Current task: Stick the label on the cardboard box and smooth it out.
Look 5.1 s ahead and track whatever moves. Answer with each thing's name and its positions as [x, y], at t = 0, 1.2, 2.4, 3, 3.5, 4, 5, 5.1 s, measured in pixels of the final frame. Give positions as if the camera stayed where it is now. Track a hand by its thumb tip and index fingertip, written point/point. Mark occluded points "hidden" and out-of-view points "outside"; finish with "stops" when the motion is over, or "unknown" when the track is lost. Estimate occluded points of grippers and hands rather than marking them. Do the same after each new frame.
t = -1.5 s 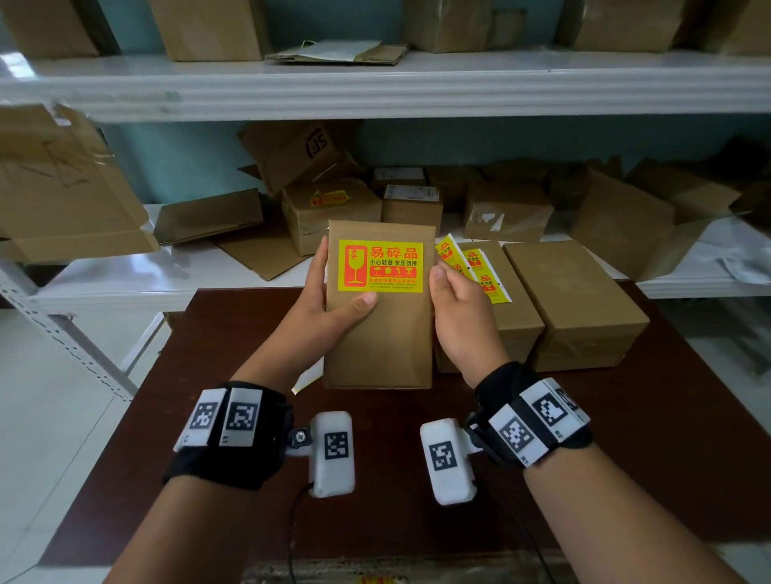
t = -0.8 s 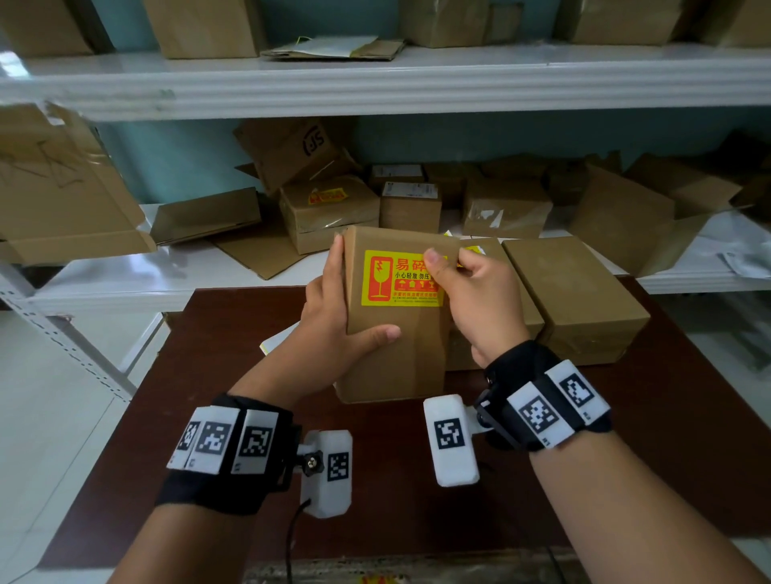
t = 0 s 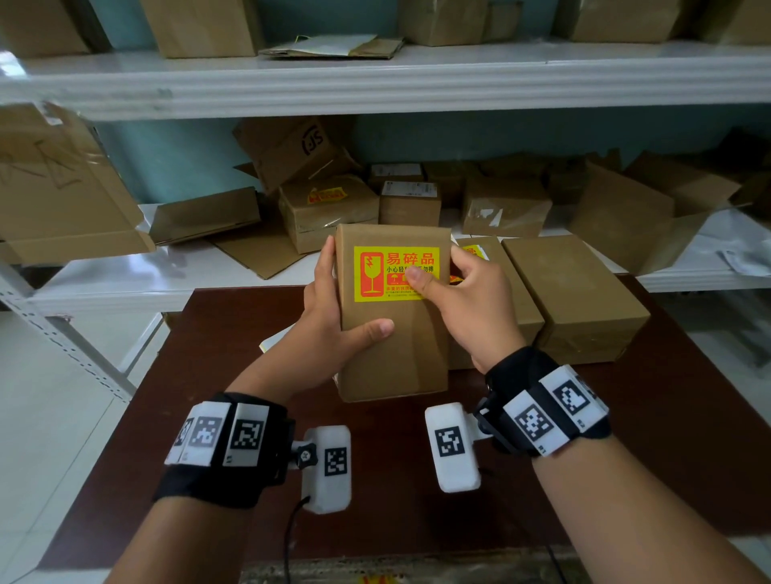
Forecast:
small cardboard box with fragile label: [392, 313] [389, 311] [359, 329] [367, 325] [376, 319] [381, 325] stops
left hand: [395, 322]/[329, 234] [383, 318]/[325, 240] [321, 253]/[338, 297] [303, 261]/[331, 296] [357, 292]/[348, 270] [345, 305]/[346, 280] [341, 310]/[352, 270] [342, 310]/[352, 269]
right hand: [407, 266]/[415, 261] [432, 264]/[417, 255] [410, 282]/[404, 272] [416, 279]/[409, 268] [395, 286]/[400, 262] [385, 296]/[404, 265] [390, 292]/[401, 274] [398, 294]/[401, 276]

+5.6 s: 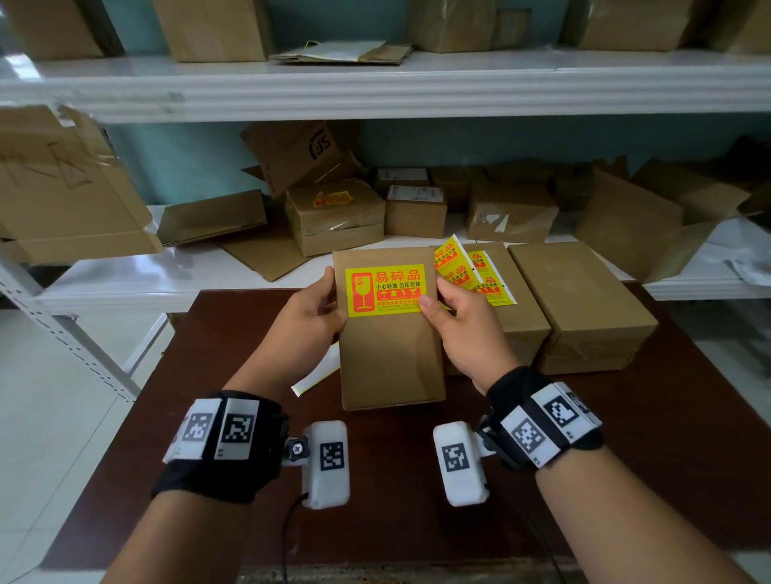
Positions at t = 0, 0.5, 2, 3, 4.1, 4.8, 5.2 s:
small cardboard box with fragile label: [388, 328] [380, 323] [372, 344] [388, 347] [374, 330] [296, 317] [347, 337]
single yellow fragile label: hidden hidden hidden hidden hidden [355, 308] [336, 299]
left hand: [339, 309]/[354, 272] [370, 292]/[343, 255] [373, 289]/[336, 290] [362, 278]/[351, 289] [336, 312]/[344, 270] [256, 282]/[253, 271] [293, 310]/[311, 299]
right hand: [421, 295]/[420, 267] [404, 289]/[406, 268] [390, 305]/[414, 281] [426, 286]/[428, 309] [417, 306]/[422, 275] [413, 301]/[406, 289] [376, 334]/[374, 325]

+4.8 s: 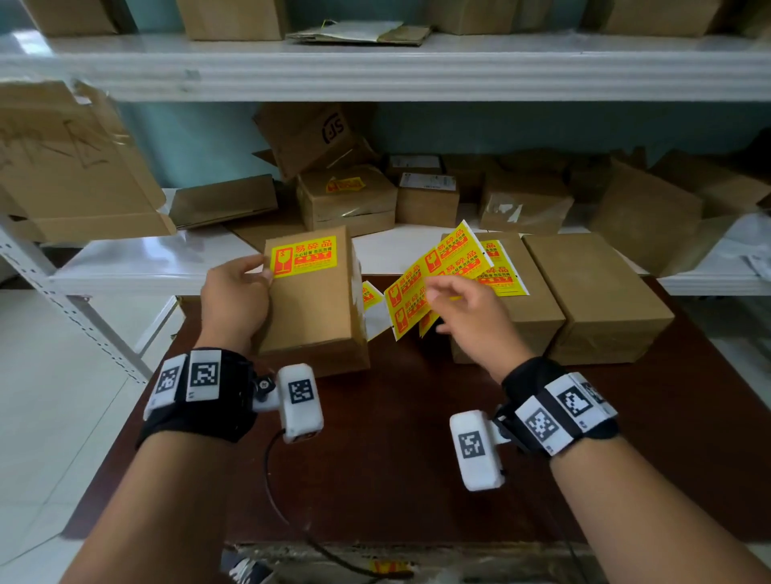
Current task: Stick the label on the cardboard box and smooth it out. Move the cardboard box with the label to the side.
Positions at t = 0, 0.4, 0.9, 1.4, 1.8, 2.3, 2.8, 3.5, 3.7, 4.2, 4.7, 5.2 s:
small cardboard box with fragile label: [311, 301] [363, 322] [368, 327] [360, 333] [345, 329] [355, 329] [355, 329] [355, 329] [355, 329] [355, 329] [355, 329] [367, 322]
mostly used white label sheet: [375, 313] [375, 313] [309, 338] [285, 277] [297, 227] [426, 259] [535, 268] [563, 275] [556, 271] [505, 259] [498, 252] [476, 280]
full sheets of yellow fragile labels: [449, 272] [449, 272] [449, 272] [449, 272] [449, 272] [449, 272] [440, 267] [467, 252] [447, 206] [248, 273] [256, 298] [232, 309]
single yellow fragile label: [370, 294] [351, 284] [328, 271] [304, 258] [367, 247] [463, 230] [575, 249] [604, 256] [594, 250] [538, 233] [529, 227] [498, 251]
left hand: [271, 265]/[267, 254] [307, 294]/[325, 284] [317, 356]/[314, 326] [255, 298]/[261, 251] [291, 251]/[295, 188] [376, 285]/[384, 233] [467, 292]/[449, 278] [437, 243]/[438, 246] [421, 195]/[431, 190] [246, 270]/[257, 267] [259, 317]/[266, 330] [346, 372]/[364, 301]
right hand: [428, 288]/[421, 276] [389, 320]/[387, 311] [401, 312]/[399, 306] [395, 317]/[407, 304] [386, 313]/[393, 307] [461, 268]/[459, 257] [563, 272]/[570, 266] [592, 280]/[599, 272] [586, 275]/[583, 266] [531, 261]/[528, 250] [516, 256]/[506, 269] [499, 280]/[507, 324]

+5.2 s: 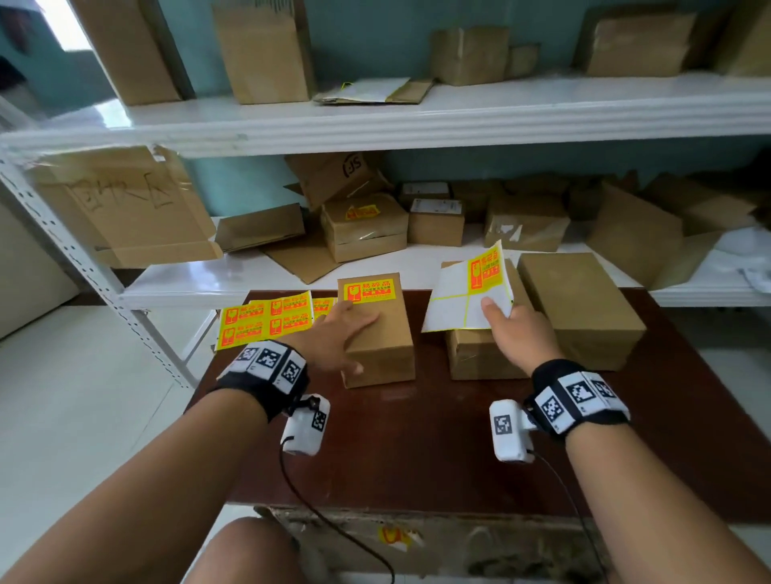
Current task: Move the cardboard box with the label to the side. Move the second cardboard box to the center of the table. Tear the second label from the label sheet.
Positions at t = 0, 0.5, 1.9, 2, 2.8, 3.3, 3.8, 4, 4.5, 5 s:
small cardboard box with fragile label: [376, 329] [396, 297] [391, 275] stops
long plain cardboard box: [479, 335] [483, 340] [425, 421] stops
mostly used white label sheet: [467, 294] [490, 280] [454, 314] [453, 299] [411, 321] [408, 328] [414, 330] [415, 337] stops
single yellow fragile label: [484, 270] [515, 257] [471, 283] [464, 272] [412, 287] [429, 297] [431, 300] [430, 310] [436, 309] [439, 303]
left hand: [361, 371]/[376, 312] [391, 322]/[395, 282] [380, 317]/[351, 305] [391, 296]/[366, 289] [398, 318]/[396, 320] [404, 308]/[402, 319] [407, 295]/[404, 301] [419, 301]/[415, 305] [422, 300]/[423, 306] [425, 300]/[425, 305]
right hand: [486, 294]/[496, 331] [517, 284]/[513, 308] [473, 316]/[470, 323] [465, 305]/[458, 309] [433, 313]/[434, 305] [444, 300]/[439, 303] [462, 281]/[465, 271] [426, 296]/[425, 299] stops

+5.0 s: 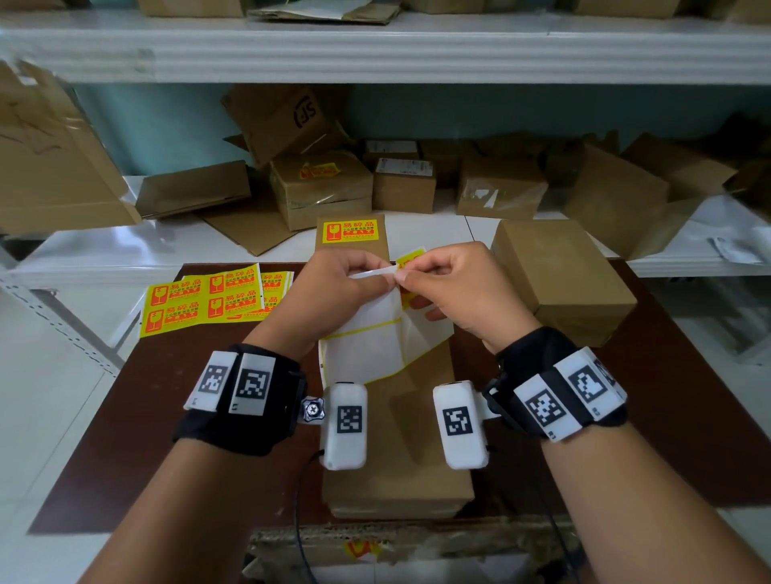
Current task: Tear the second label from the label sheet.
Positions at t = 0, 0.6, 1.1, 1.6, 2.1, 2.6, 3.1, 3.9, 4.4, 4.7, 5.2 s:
mostly used white label sheet: [385, 320] [387, 324] [382, 320] [381, 318] [375, 318] [376, 299] [386, 299] [380, 302] stops
single yellow fragile label: [412, 277] [410, 276] [411, 274] [406, 266] [403, 270] [421, 260] [424, 257] [414, 261] [409, 261] [406, 262] [405, 266]
left hand: [395, 273]/[395, 279] [400, 277]/[397, 279] [385, 280]/[389, 278] [384, 276]/[388, 275] [385, 275]/[389, 274] [378, 273]/[354, 229] [398, 284]/[380, 269] [384, 276]/[384, 279] [380, 273]/[383, 280] [378, 272]/[380, 279] [386, 272]/[379, 277]
right hand: [395, 270]/[397, 275] [403, 270]/[399, 278] [407, 268]/[403, 278] [406, 264]/[399, 282] [394, 295]/[399, 301] [407, 281]/[411, 292] [406, 275]/[408, 285] [399, 284]/[400, 293] [400, 285]/[402, 290] [404, 287]/[397, 286] [401, 288]/[392, 283]

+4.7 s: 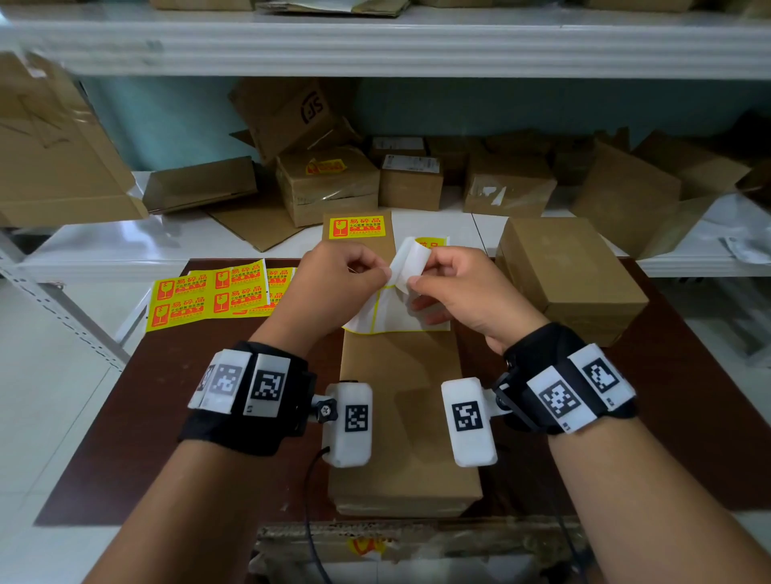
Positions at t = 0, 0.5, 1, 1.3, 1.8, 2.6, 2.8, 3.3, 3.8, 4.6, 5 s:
single yellow fragile label: [414, 258] [413, 262] [413, 261] [412, 262] [415, 263] [415, 263] [416, 263] [418, 261] [425, 257] [433, 258] [435, 258]
left hand: [386, 268]/[388, 275] [394, 268]/[387, 273] [389, 263]/[383, 273] [387, 263]/[382, 274] [383, 260]/[378, 274] [385, 266]/[379, 269] [381, 264]/[375, 269] [374, 261]/[371, 268] [369, 260]/[367, 268] stops
right hand: [412, 283]/[405, 282] [409, 284]/[400, 279] [412, 281]/[402, 278] [414, 280]/[402, 278] [422, 281]/[411, 277] [421, 280]/[413, 279] [423, 279]/[416, 276] [431, 275]/[425, 270] [442, 271]/[434, 267] [453, 271]/[445, 266] [457, 272]/[449, 267]

